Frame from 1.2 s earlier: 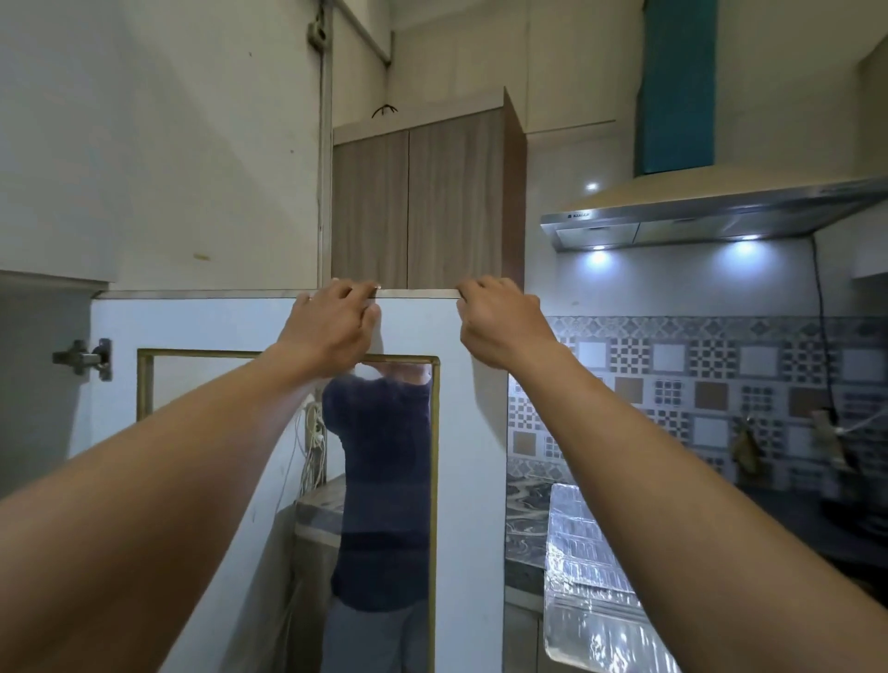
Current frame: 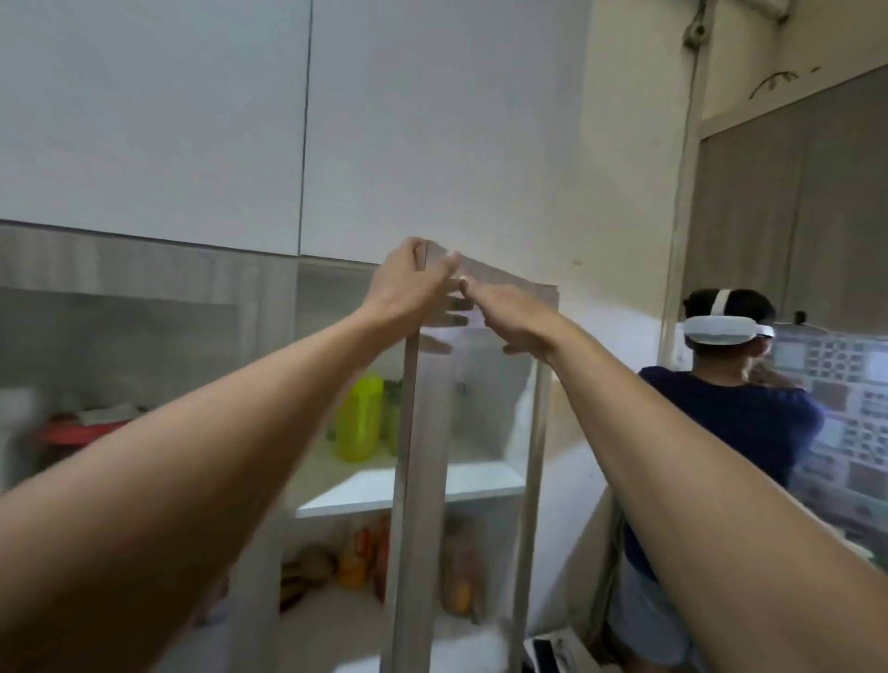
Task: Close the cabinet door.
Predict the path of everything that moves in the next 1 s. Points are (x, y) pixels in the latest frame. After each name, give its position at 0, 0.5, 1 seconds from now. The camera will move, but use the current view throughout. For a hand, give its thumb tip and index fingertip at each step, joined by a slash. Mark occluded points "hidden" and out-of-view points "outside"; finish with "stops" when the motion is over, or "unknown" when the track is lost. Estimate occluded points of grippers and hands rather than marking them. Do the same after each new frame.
wood-framed glass cabinet door: (475, 479) (428, 413) (426, 396)
left hand: (460, 251)/(448, 254) (331, 300)/(349, 257) (368, 313)/(348, 289)
right hand: (463, 275)/(462, 287) (393, 327)/(412, 286) (413, 348)/(421, 301)

